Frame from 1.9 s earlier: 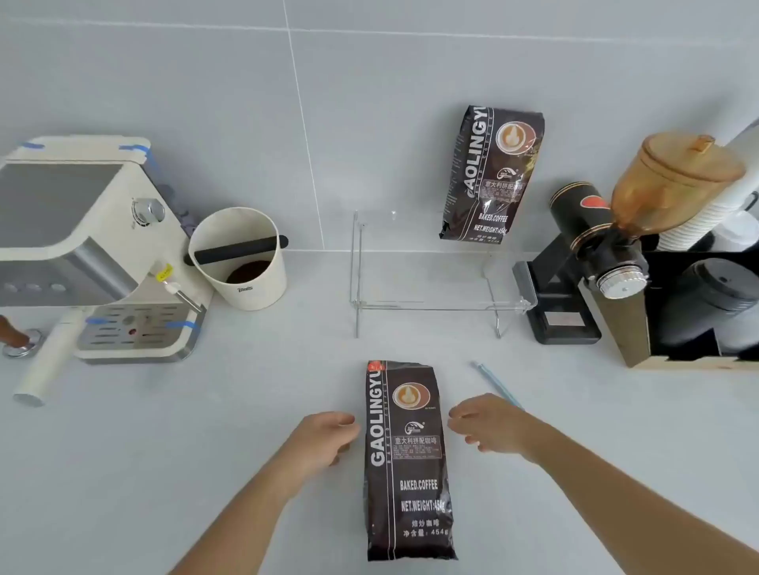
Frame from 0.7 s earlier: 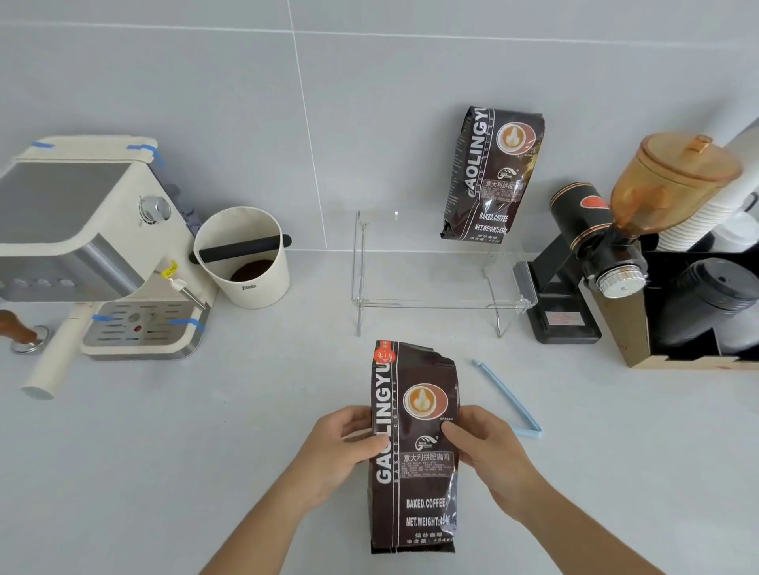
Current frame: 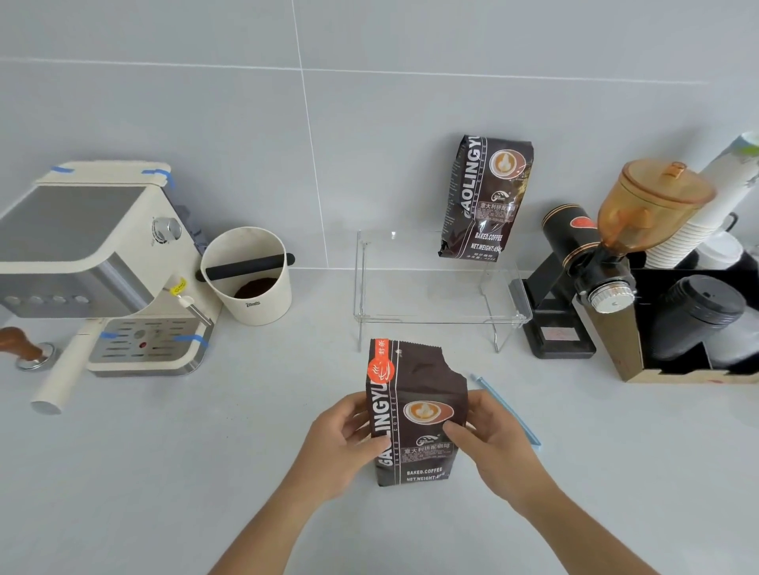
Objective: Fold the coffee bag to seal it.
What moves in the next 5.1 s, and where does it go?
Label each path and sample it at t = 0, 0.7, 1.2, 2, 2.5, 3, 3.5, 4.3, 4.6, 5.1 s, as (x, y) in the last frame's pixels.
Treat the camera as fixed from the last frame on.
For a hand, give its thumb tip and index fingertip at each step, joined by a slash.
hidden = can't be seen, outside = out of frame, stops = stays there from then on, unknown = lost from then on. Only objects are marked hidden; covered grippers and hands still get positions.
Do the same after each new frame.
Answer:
dark brown coffee bag: (415, 415) (417, 422) (407, 401) (395, 407) (396, 411) (400, 410) (397, 418) (385, 410) (409, 430) (413, 427)
left hand: (383, 441)/(383, 400) (379, 360)/(388, 387) (373, 349)/(379, 376) (366, 373)/(369, 343) (367, 377)/(372, 380) (384, 402)/(385, 362) (373, 387)/(384, 381) (356, 383)/(367, 376) (383, 393)/(389, 387) (385, 394)/(391, 386)
right hand: (449, 430)/(448, 411) (444, 378)/(438, 390) (442, 366)/(438, 381) (416, 379)/(408, 368) (421, 371)/(418, 382) (418, 364)/(413, 366) (409, 384)/(407, 384) (417, 385)/(405, 383) (442, 396)/(437, 394) (526, 405)/(517, 398)

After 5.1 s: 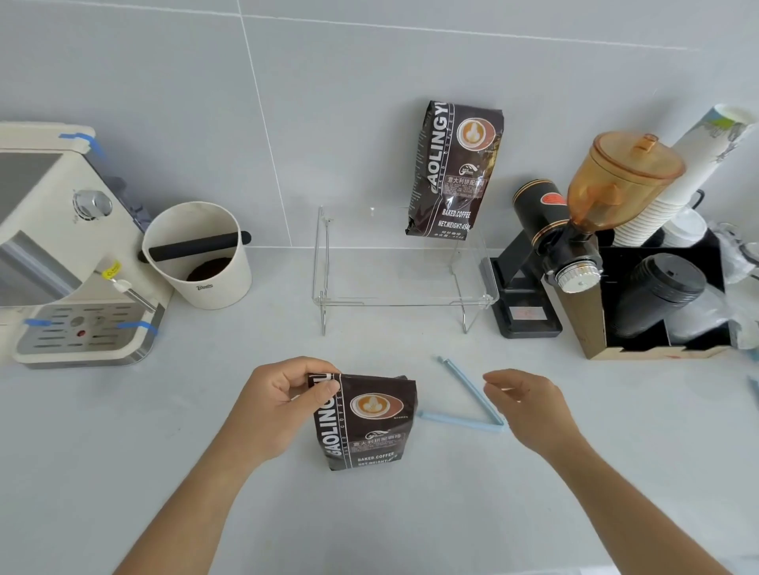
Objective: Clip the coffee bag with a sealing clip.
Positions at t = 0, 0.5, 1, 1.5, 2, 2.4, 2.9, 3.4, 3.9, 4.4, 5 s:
light blue sealing clip: (470, 405) (468, 404) (469, 395) (480, 354) (387, 357) (364, 385) (360, 388) (361, 379) (358, 378) (354, 377) (352, 382)
left hand: (336, 386)/(343, 377) (335, 393)/(342, 382) (337, 390)/(342, 378) (333, 375)/(340, 363) (331, 380)/(339, 362) (330, 380)/(316, 373) (322, 386)/(308, 381) (309, 384)/(311, 380) (307, 391)/(313, 380) (314, 390)/(319, 359) (308, 391)/(288, 391)
right hand: (489, 389)/(481, 381) (500, 417)/(497, 421) (502, 401)/(500, 410) (524, 366)/(517, 369) (435, 350)/(430, 355) (414, 363)/(406, 372) (411, 402)/(397, 375) (409, 394)/(402, 375) (402, 393)/(397, 379) (397, 393)/(397, 381) (404, 393)/(400, 384)

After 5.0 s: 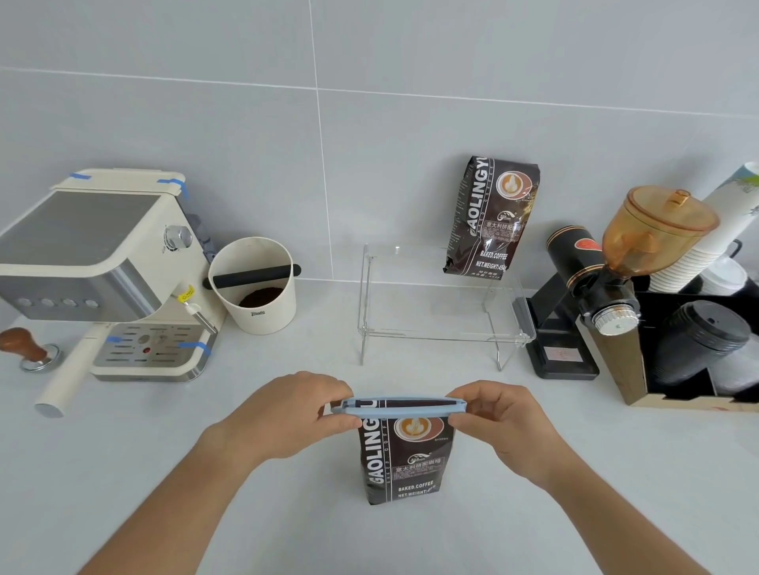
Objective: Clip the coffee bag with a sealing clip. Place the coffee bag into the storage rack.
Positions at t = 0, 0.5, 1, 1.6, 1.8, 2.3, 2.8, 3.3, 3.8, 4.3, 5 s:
dark brown coffee bag: (406, 452) (404, 453) (406, 450) (407, 461) (406, 458) (417, 400) (441, 278) (429, 219) (416, 218) (412, 214) (413, 211)
light blue sealing clip: (400, 408) (402, 410) (404, 406) (401, 424) (401, 415) (414, 352) (441, 214) (430, 165) (415, 170) (410, 160) (410, 155)
left hand: (360, 414)/(339, 413) (358, 416)/(322, 421) (359, 410)/(340, 419) (376, 486)/(371, 438) (376, 481)/(371, 433) (386, 425)/(377, 377) (402, 302)/(394, 255) (400, 235)/(393, 197) (394, 224)/(392, 201) (392, 228)/(396, 197) (394, 217)/(393, 204)
right hand: (450, 422)/(447, 412) (439, 418)/(437, 408) (438, 417)/(440, 406) (438, 477)/(428, 430) (437, 471)/(426, 443) (449, 420)/(438, 397) (474, 295)/(475, 260) (455, 233)/(448, 209) (435, 225)/(433, 206) (433, 221)/(428, 206) (442, 215)/(426, 200)

